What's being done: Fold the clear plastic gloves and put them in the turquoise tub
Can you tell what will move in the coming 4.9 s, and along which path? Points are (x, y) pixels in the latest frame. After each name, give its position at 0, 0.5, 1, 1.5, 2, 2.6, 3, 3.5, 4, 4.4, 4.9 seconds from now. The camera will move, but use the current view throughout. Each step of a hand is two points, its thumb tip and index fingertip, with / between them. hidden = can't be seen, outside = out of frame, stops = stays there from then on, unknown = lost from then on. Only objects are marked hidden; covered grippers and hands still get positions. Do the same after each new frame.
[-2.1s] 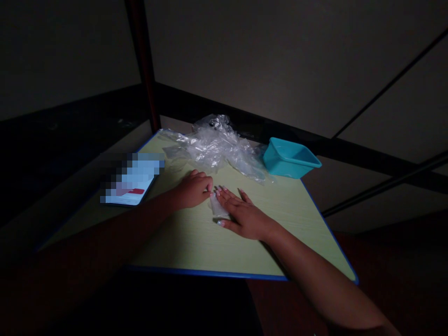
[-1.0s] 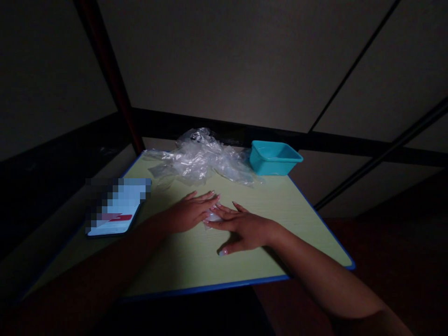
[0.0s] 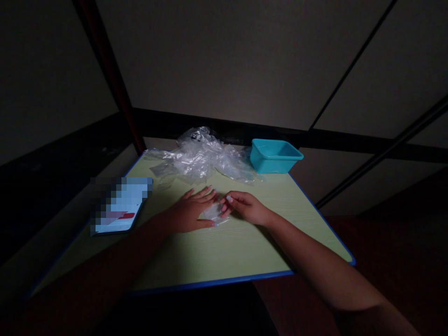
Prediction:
left hand: (213, 223)/(220, 198) (213, 225)/(219, 197) (214, 235)/(222, 211) (214, 232)/(224, 211) (213, 230)/(225, 213) (215, 215)/(221, 203) (214, 219)/(218, 202) (215, 225)/(219, 200) (215, 227)/(219, 198) (215, 228)/(218, 198) (215, 229)/(218, 193)
right hand: (227, 199)/(220, 206) (229, 193)/(226, 206) (228, 195)/(228, 210) (230, 194)/(230, 209) (227, 197)/(230, 210) (225, 200)/(229, 213) (227, 198)/(228, 210) (229, 192)/(226, 205) (229, 192)/(225, 203) (224, 215)/(216, 210) (220, 240)/(207, 217)

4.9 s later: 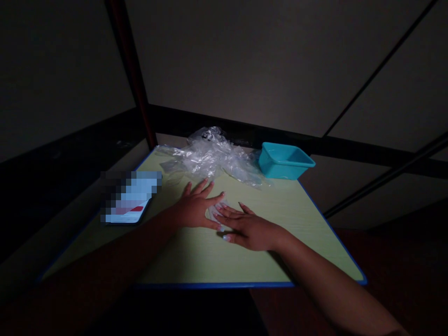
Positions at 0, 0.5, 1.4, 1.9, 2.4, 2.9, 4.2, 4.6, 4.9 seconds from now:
left hand: (219, 230)/(224, 194) (219, 231)/(221, 188) (218, 228)/(223, 185) unknown
right hand: (224, 242)/(212, 217) (230, 226)/(220, 204) (216, 230)/(207, 211) (229, 213)/(218, 198) (226, 225)/(217, 203) (226, 226)/(217, 200) unknown

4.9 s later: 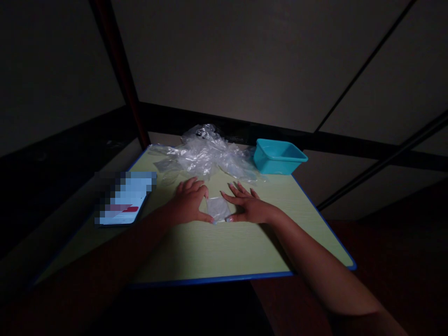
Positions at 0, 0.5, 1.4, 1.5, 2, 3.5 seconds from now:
folded clear plastic glove: (218, 209) (219, 209) (218, 209) (218, 208) (219, 212) (224, 195)
left hand: (211, 222)/(206, 199) (210, 189)/(208, 187) (212, 219)/(220, 193) (212, 219)/(220, 192) (214, 221)/(217, 194) (214, 192)/(212, 197)
right hand: (228, 223)/(222, 194) (235, 190)/(230, 180) (240, 190)/(236, 182) (240, 190)/(236, 183) (226, 207)/(221, 205) (229, 196)/(233, 196)

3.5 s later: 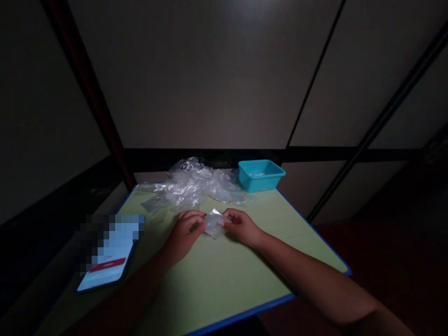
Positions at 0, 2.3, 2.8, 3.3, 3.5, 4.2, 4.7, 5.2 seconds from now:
folded clear plastic glove: (214, 224) hidden hidden (255, 174) stops
clear plastic glove: hidden hidden hidden hidden hidden (180, 146) (200, 230) (215, 246)
left hand: (205, 223)/(203, 228) (207, 232)/(206, 231) (207, 230)/(208, 230) (201, 221)/(203, 222) (201, 221)/(203, 223) (199, 216)/(201, 217) (189, 207)/(196, 199) (209, 227)/(208, 205)

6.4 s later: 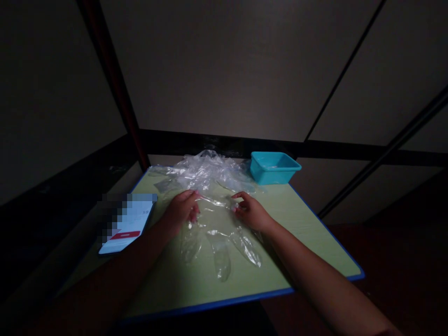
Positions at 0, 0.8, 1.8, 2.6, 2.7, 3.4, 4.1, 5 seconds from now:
clear plastic glove: (218, 231) (218, 239) (220, 204) (221, 210) (219, 214) (227, 240) (229, 243) (218, 240)
left hand: (201, 192)/(200, 198) (207, 201)/(217, 192) (195, 190)/(198, 184) (201, 193)/(196, 181) (202, 196)/(194, 177) (212, 257)/(216, 209) (215, 261)/(218, 211) (211, 205)/(215, 192)
right hand: (232, 210)/(232, 201) (231, 218)/(236, 221) (250, 182)/(246, 181) (240, 204)/(241, 197) (242, 200)/(245, 194) (242, 200)/(240, 196) (230, 216)/(229, 196) (227, 231)/(219, 219)

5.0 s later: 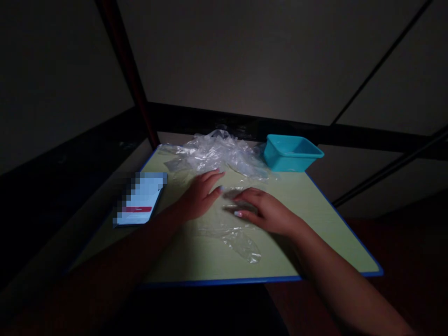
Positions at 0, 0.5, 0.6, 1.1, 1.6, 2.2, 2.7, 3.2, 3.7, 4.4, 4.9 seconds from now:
clear plastic glove: (228, 222) (232, 216) (232, 217) (232, 217) (232, 217) (234, 211) stops
left hand: (223, 187)/(226, 174) (214, 176)/(223, 177) (213, 176)/(223, 177) (218, 180)/(227, 186) (225, 188)/(228, 202) (224, 238)/(227, 225) (208, 235)/(214, 231) (213, 223)/(212, 225) (221, 214)/(216, 215) (220, 226)/(221, 221) (205, 215)/(214, 217)
right hand: (238, 214)/(230, 202) (251, 263)/(236, 244) (248, 256)/(237, 244) (242, 244)/(238, 245) (242, 240)/(241, 245) (242, 231)/(243, 229) (239, 222)/(244, 220) (245, 238)/(234, 223) (238, 224)/(237, 220) (237, 216)/(242, 219) (236, 217)/(241, 221)

